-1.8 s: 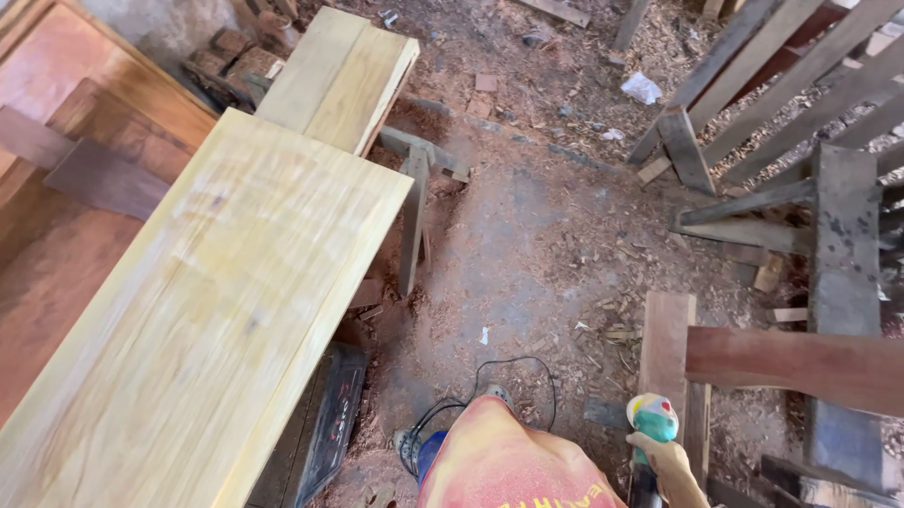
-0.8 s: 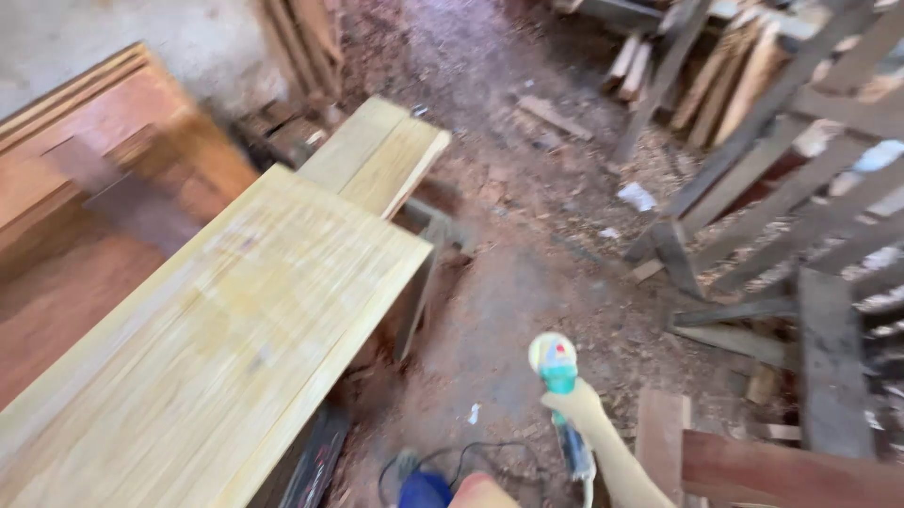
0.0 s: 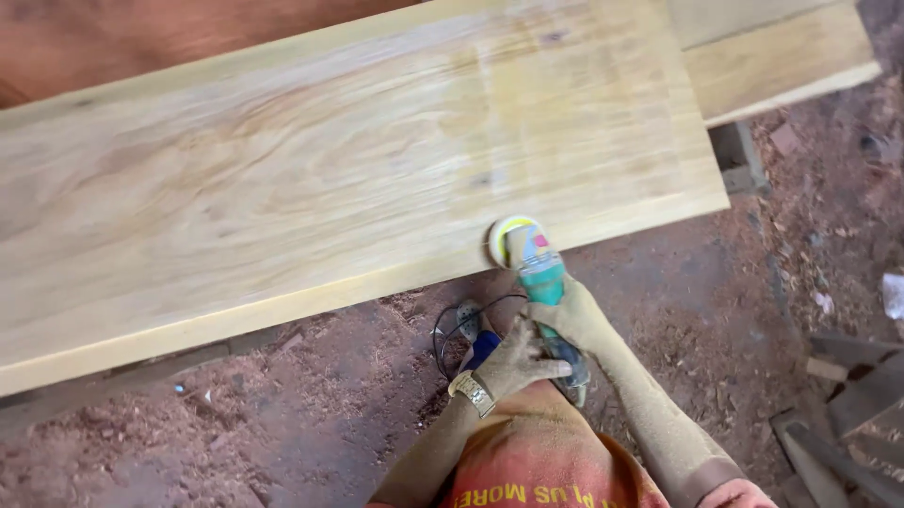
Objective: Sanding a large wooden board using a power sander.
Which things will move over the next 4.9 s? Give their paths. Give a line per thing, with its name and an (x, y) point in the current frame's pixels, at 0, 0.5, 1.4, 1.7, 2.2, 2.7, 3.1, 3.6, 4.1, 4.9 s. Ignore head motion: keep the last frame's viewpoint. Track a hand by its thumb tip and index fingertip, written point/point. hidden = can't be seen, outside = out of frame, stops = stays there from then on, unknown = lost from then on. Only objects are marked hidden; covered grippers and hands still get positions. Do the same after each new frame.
teal corded power sander: (545, 294) (447, 270) (451, 270) (466, 271) (498, 268) (526, 265) (566, 257) (611, 245) (641, 245) (676, 244)
left hand: (562, 367)/(544, 310) (497, 316)/(461, 279) (503, 308)/(467, 279) (517, 311)/(481, 280) (549, 312)/(525, 280) (579, 308)/(559, 280) (618, 303)/(602, 273) (666, 296)/(635, 255) (693, 299)/(677, 274) (721, 304)/(708, 271)
right hand: (530, 308)/(539, 289) (439, 295)/(447, 264) (443, 293)/(451, 263) (456, 294)/(463, 260) (488, 291)/(494, 260) (516, 288)/(524, 255) (554, 278)/(564, 242) (602, 266)/(607, 234) (632, 262)/(635, 241) (663, 258)/(668, 244)

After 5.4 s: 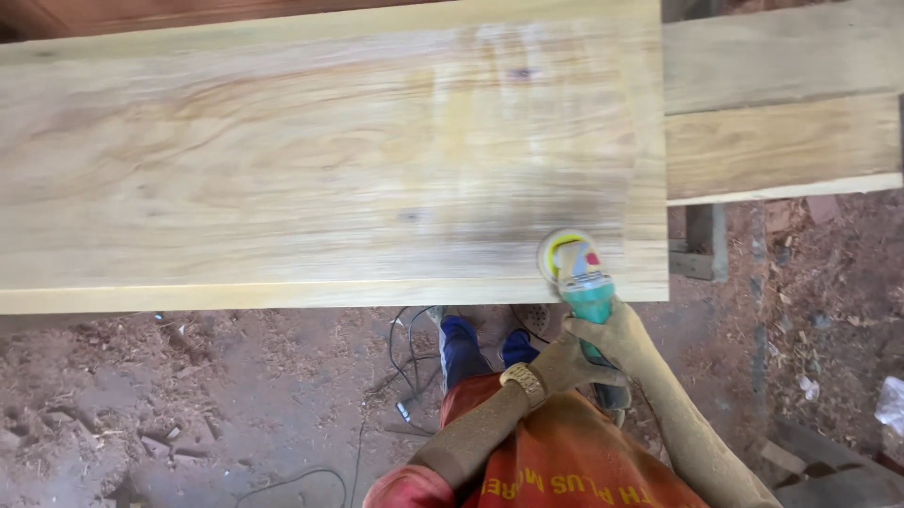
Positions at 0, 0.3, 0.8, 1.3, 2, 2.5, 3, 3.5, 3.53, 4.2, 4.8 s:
teal corded power sander: (590, 308) (469, 284) (397, 275) (408, 276) (446, 279) (473, 282) (522, 283) (574, 290) (576, 290) (630, 297) (661, 296)
left hand: (622, 386)/(609, 331) (517, 348)/(497, 296) (442, 323)/(433, 292) (451, 326)/(444, 291) (495, 333)/(488, 301) (521, 338)/(517, 307) (566, 347)/(561, 312) (617, 360)/(611, 321) (619, 361)/(612, 321) (669, 370)/(664, 327) (683, 376)/(683, 333)
right hand: (574, 323)/(592, 304) (457, 310)/(471, 279) (389, 302)/(399, 266) (399, 304)/(411, 268) (434, 304)/(446, 270) (459, 307)/(470, 269) (507, 307)/(514, 275) (557, 315)/(567, 284) (559, 314)/(570, 285) (609, 317)/(622, 293) (635, 312)/(648, 295)

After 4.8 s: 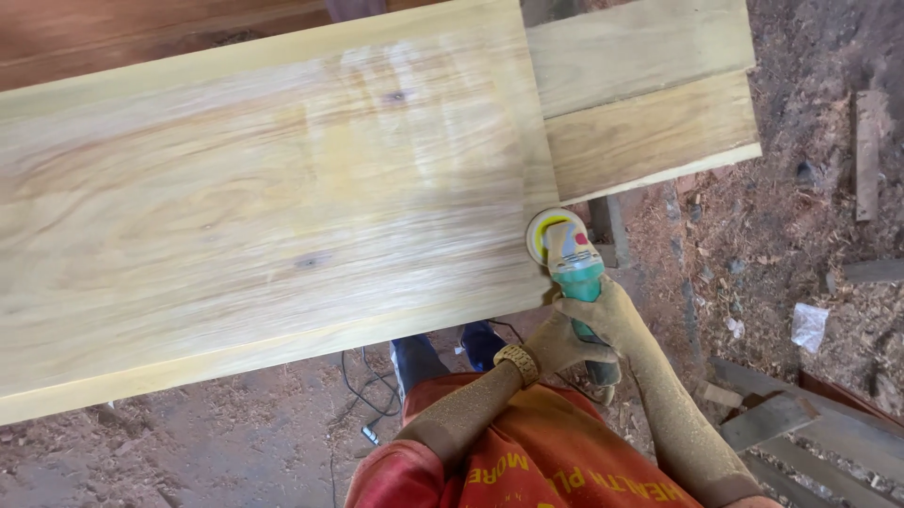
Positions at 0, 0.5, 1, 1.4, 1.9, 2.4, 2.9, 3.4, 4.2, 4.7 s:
teal corded power sander: (582, 286) (433, 284) (331, 288) (334, 286) (372, 285) (415, 284) (479, 282) (529, 274) (573, 274) (464, 279)
left hand: (611, 360)/(607, 317) (479, 347)/(462, 298) (383, 335)/(372, 298) (384, 333)/(377, 298) (423, 337)/(417, 302) (467, 341)/(461, 306) (527, 343)/(518, 300) (571, 340)/(567, 298) (602, 347)/(593, 286) (497, 351)/(490, 298)
right hand: (559, 307)/(571, 286) (423, 311)/(435, 279) (325, 319)/(330, 273) (328, 317)/(333, 272) (360, 317)/(369, 279) (404, 314)/(411, 274) (466, 310)/(475, 269) (512, 298)/(516, 272) (552, 293)/(562, 277) (443, 302)/(467, 281)

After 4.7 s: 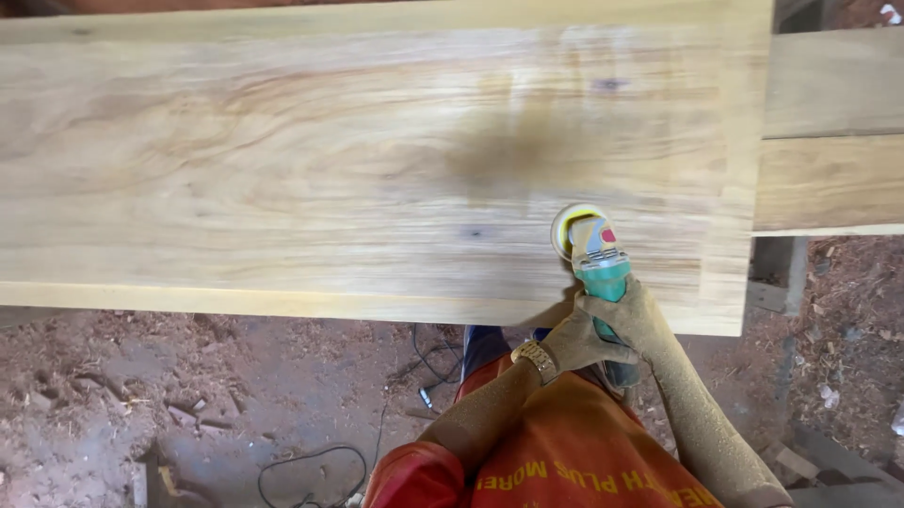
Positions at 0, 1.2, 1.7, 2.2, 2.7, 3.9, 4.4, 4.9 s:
teal corded power sander: (605, 284) (434, 262) (462, 252) (539, 259) (611, 266) (740, 282) (772, 277) (739, 264)
left hand: (633, 364)/(625, 308) (486, 319)/(485, 295) (511, 313)/(509, 287) (586, 328)/(579, 294) (654, 337)/(648, 303) (774, 358)/(763, 301) (786, 364)/(760, 295) (767, 344)/(759, 287)
right hand: (583, 302)/(604, 285) (426, 289)/(444, 244) (450, 278)/(461, 237) (524, 286)/(532, 240) (597, 291)/(599, 251) (729, 301)/(734, 275) (757, 291)/(763, 276) (720, 279)/(728, 262)

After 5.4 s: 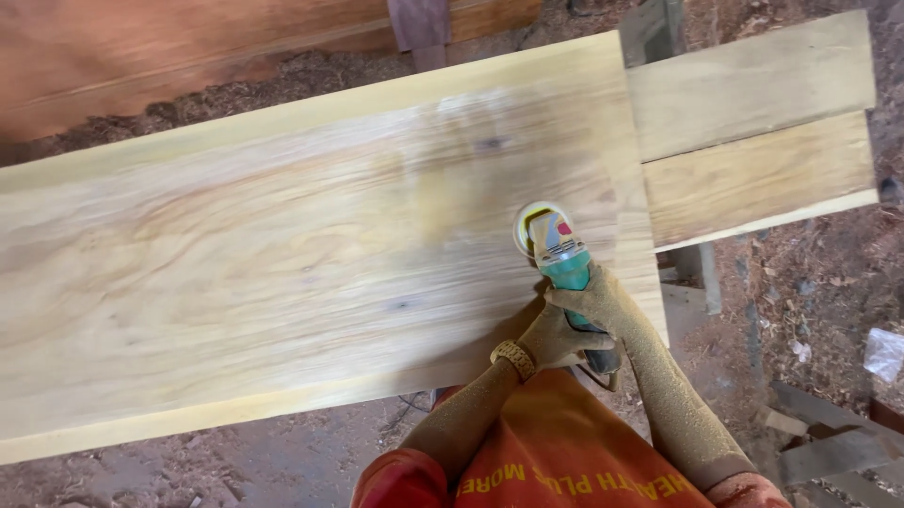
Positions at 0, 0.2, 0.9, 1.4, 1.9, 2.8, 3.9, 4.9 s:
teal corded power sander: (568, 277) (538, 281) (449, 292) (402, 300) (375, 291) (482, 260) (610, 251) (634, 261)
left hand: (606, 351)/(605, 311) (576, 355)/(574, 314) (488, 354)/(488, 321) (452, 356)/(445, 315) (428, 344)/(424, 313) (525, 323)/(521, 291) (647, 323)/(634, 271) (664, 342)/(665, 296)
right hand: (552, 298)/(564, 274) (521, 303)/(535, 280) (431, 318)/(442, 287) (388, 330)/(396, 293) (365, 322)/(374, 277) (466, 287)/(472, 253) (591, 272)/(598, 241) (615, 278)/(620, 260)

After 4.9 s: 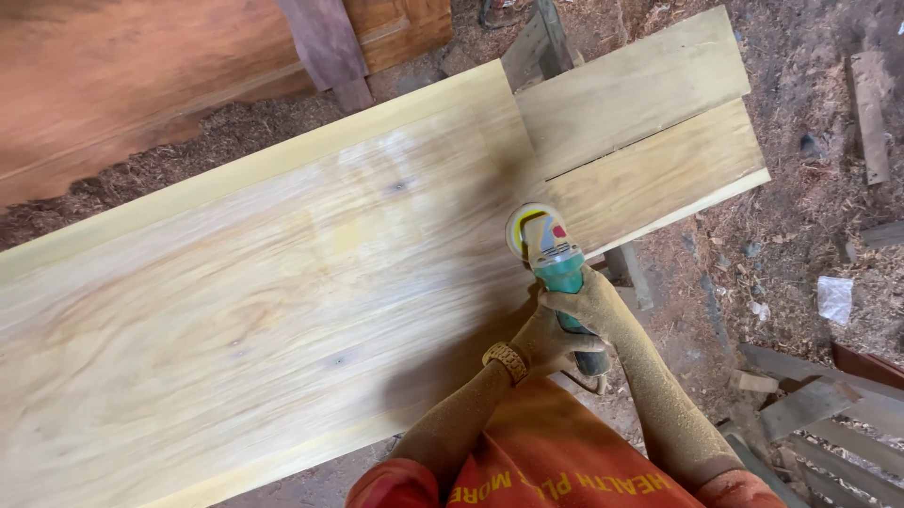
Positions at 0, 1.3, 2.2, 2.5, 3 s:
teal corded power sander: (562, 279) (407, 327) (292, 335) (318, 325) (365, 314)
left hand: (600, 354)/(596, 308) (446, 389)/(442, 340) (348, 382)/(348, 352) (374, 375)/(371, 345) (415, 370)/(412, 332)
right hand: (545, 300)/(550, 279) (392, 357)/(404, 317) (283, 371)/(292, 325) (304, 362)/(309, 319) (347, 348)/(349, 307)

